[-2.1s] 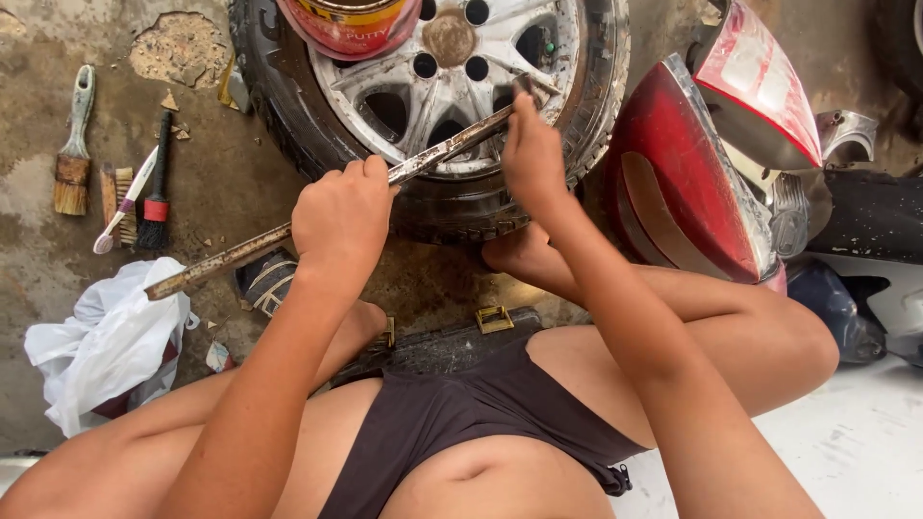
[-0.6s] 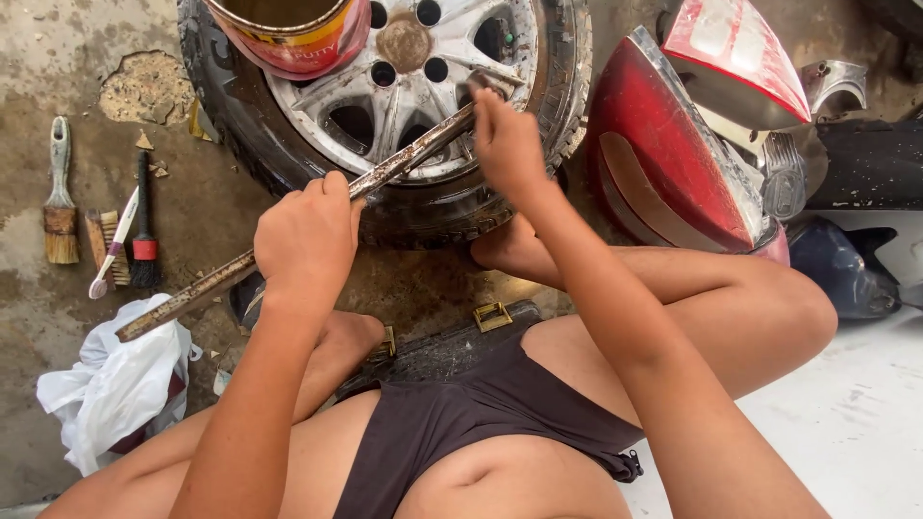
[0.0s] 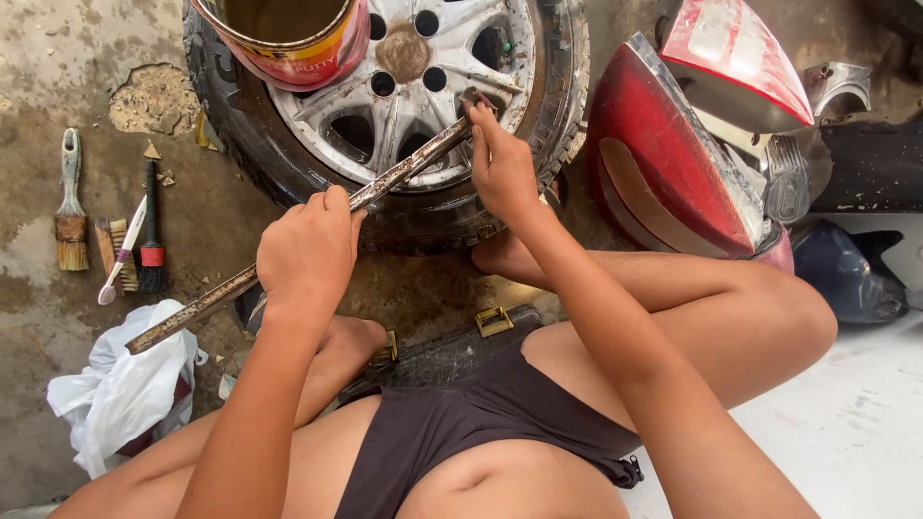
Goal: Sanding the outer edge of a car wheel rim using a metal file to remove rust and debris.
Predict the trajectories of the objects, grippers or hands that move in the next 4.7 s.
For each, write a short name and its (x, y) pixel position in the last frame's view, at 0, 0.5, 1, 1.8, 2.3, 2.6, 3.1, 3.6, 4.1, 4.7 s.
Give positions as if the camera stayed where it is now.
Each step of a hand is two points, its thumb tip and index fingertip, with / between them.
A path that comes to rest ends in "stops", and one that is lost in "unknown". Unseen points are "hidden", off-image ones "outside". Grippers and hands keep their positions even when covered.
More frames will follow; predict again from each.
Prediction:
long rusty metal frame piece: (317, 226) (304, 244) (329, 238) (325, 227) (316, 232) (311, 226) (310, 233) (309, 237) (310, 236) (309, 229)
small folded brown sandpaper: (476, 101) (469, 109) (538, 119) (466, 117) (472, 107) (471, 98) (463, 103) (455, 96) (463, 96) (453, 110)
left hand: (362, 219)/(333, 222) (345, 239)/(315, 238) (336, 247)/(331, 227) (364, 225)/(350, 217) stops
right hand: (476, 128)/(469, 107) (473, 139)/(466, 116) (540, 131)/(535, 102) (462, 140)/(455, 120) (471, 124)/(472, 99) (474, 115)/(472, 100) (467, 100)/(456, 103) (459, 109)/(450, 95) (472, 112)/(465, 101) (466, 118)/(458, 106)

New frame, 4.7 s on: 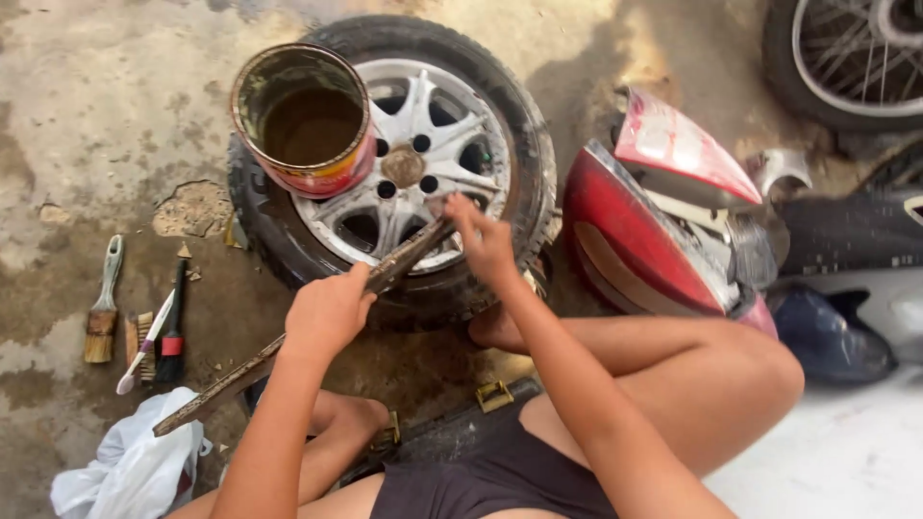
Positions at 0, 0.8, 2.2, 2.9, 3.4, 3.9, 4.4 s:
long rusty metal frame piece: (320, 310) (320, 319) (316, 327) (325, 319) (334, 309) (344, 298) (343, 305)
small folded brown sandpaper: (443, 206) (449, 205) (422, 223) (417, 230) (453, 202) (478, 184) (500, 209)
left hand: (370, 305)/(356, 294) (370, 302)/(360, 298) (366, 304)/(359, 298) (367, 302)/(358, 298) (369, 303)/(352, 291) (372, 307)/(353, 300) (367, 314)/(347, 315)
right hand: (453, 212)/(446, 203) (453, 208)/(453, 215) (425, 237)/(428, 239) (431, 250)/(418, 243) (458, 215)/(445, 205) (472, 199)/(465, 192) (459, 225)/(479, 221)

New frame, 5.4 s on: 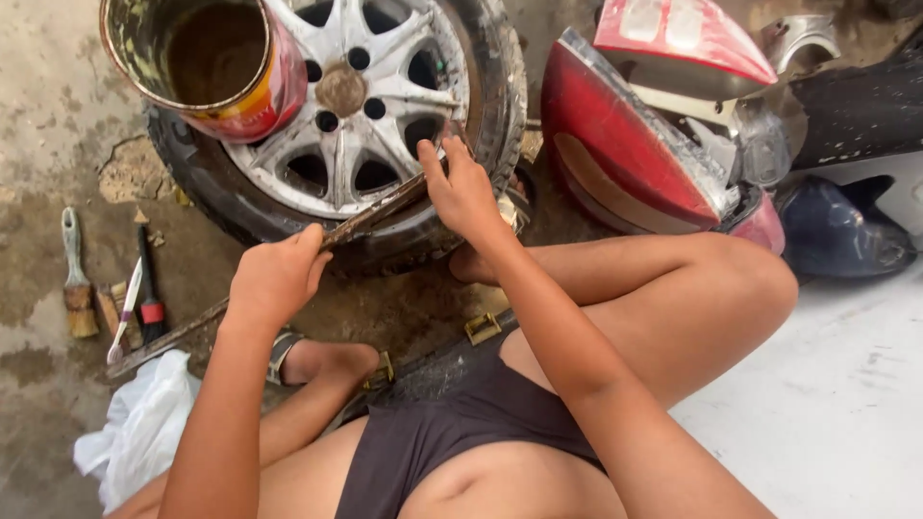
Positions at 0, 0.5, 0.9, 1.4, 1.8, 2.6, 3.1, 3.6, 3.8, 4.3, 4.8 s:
long rusty metal frame piece: (288, 259) (285, 268) (280, 266) (286, 266) (301, 246) (310, 244) (304, 251) (304, 250) (298, 249) (286, 262) (286, 266)
small folded brown sandpaper: (448, 137) (440, 137) (441, 127) (438, 134) (453, 116) (454, 119) (452, 120) (451, 122) (394, 159) (405, 143) (379, 169)
left hand: (325, 257)/(308, 258) (328, 258)/(312, 257) (326, 255)/(313, 250) (329, 257)/(315, 253) (327, 250)/(323, 222) (332, 253)/(331, 227) (331, 254)/(328, 229) (335, 253)/(330, 229) (336, 248)/(330, 225) (333, 249)/(329, 231) (330, 250)/(335, 219)
right hand: (421, 145)/(442, 144) (414, 136)/(435, 146) (426, 127)/(435, 132) (438, 140)/(431, 140) (454, 159)/(449, 125) (449, 187)/(456, 129) (446, 192)/(459, 127) (454, 196)/(455, 132) (408, 236)/(383, 177) (416, 222)/(391, 162) (401, 248)/(370, 192)

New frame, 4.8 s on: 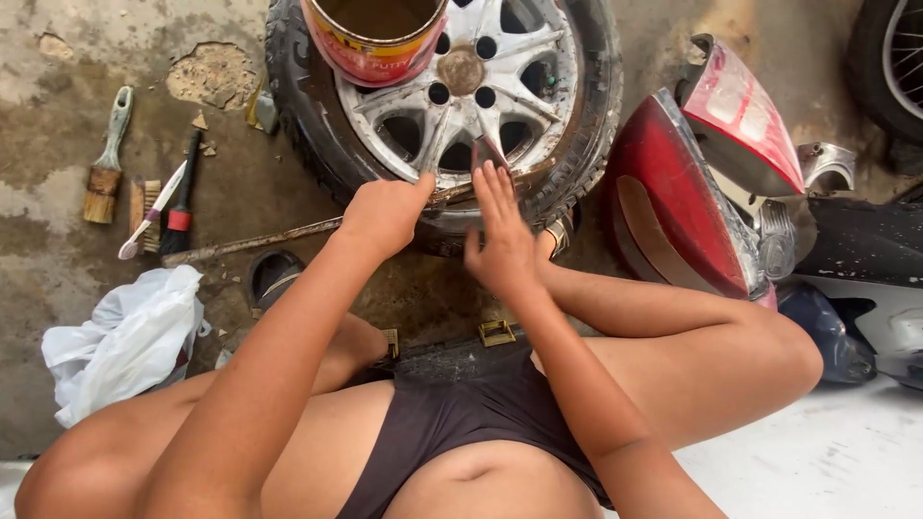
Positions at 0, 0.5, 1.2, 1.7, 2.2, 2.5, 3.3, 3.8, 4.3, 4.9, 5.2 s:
small folded brown sandpaper: (487, 153) (507, 145) (496, 151) (518, 154) (543, 143) (523, 145) (526, 148) (491, 156) (557, 145) (534, 140) (498, 151)
left hand: (411, 213)/(423, 186) (412, 210)/(421, 186) (412, 213)/(416, 197) (414, 212)/(414, 197) (415, 216)/(414, 202) (414, 216)/(414, 201) (415, 217)/(413, 206) (410, 211)/(410, 198) stops
right hand: (474, 232)/(476, 171) (472, 225)/(492, 165) (470, 230)/(493, 163) (469, 234)/(503, 164) (502, 215)/(535, 152) (486, 227)/(513, 159) (489, 224)/(514, 160) (473, 227)/(487, 167) (509, 218)/(549, 154) (500, 217)/(528, 150) (476, 231)/(490, 167)

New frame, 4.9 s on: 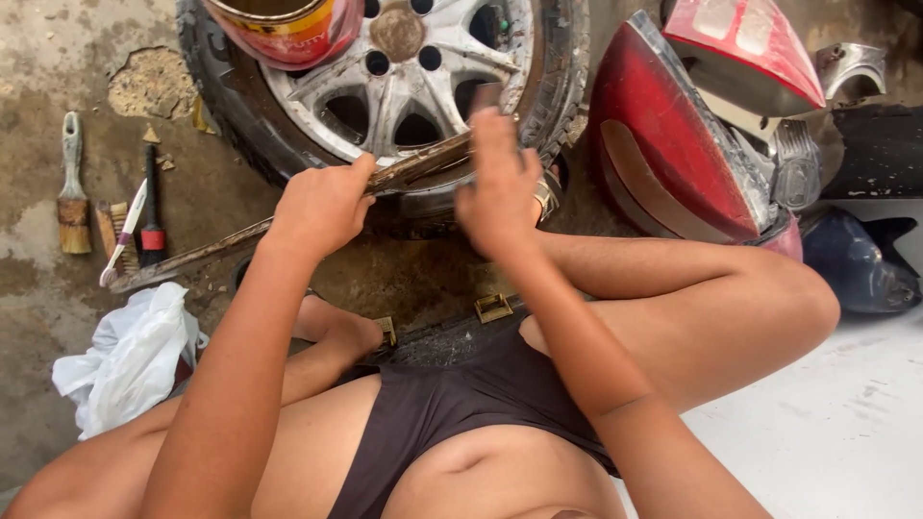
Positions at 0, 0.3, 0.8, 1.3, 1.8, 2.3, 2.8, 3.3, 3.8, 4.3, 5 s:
small folded brown sandpaper: (486, 101) (449, 120) (504, 99) (471, 104) (424, 124) (427, 119) (491, 95) (514, 98) (506, 95) (508, 98) (457, 106)
right hand: (466, 192)/(479, 114) (444, 211)/(440, 140) (481, 186)/(494, 111) (471, 190)/(455, 124) (433, 210)/(413, 145) (452, 198)/(421, 138) (467, 178)/(482, 105) (475, 172)/(512, 102) (462, 173)/(505, 97) (455, 181)/(507, 104) (442, 195)/(439, 129)

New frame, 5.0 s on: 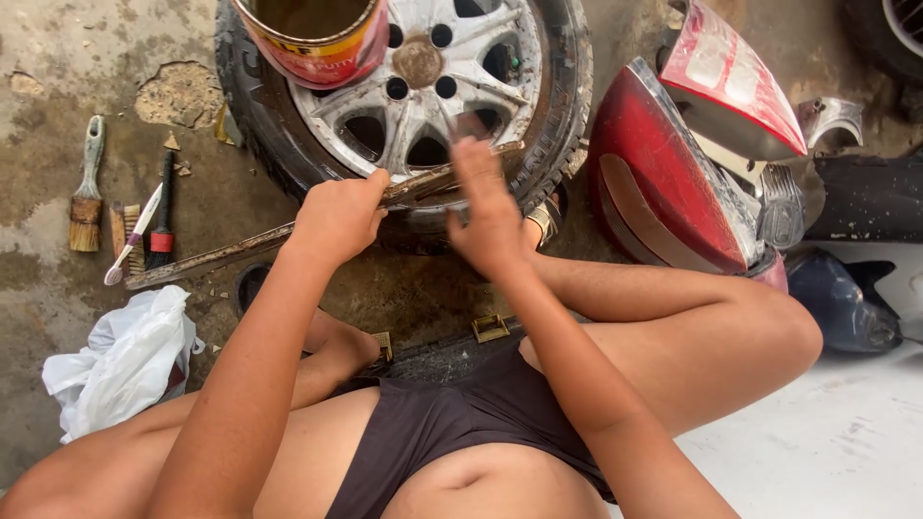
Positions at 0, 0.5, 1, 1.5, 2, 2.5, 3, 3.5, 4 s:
long rusty metal frame piece: (329, 216) (320, 222) (312, 222) (343, 225) (374, 211) stops
small folded brown sandpaper: (469, 128) (488, 130) (349, 175) (416, 153) (375, 183) (445, 135) (428, 145) (426, 145) (436, 134)
left hand: (378, 215)/(376, 195) (350, 233)/(336, 190) (255, 252)/(235, 245) (316, 246)/(305, 233) (349, 240)/(339, 239) (348, 242)/(335, 243) (346, 244)/(331, 244) stops
right hand: (450, 211)/(452, 148) (465, 203)/(479, 145) (355, 267)/(336, 202) (397, 237)/(399, 170) (397, 267)/(367, 209) (407, 242)/(422, 154) (420, 254)/(418, 163) (416, 257)/(419, 167) (427, 239)/(427, 157)

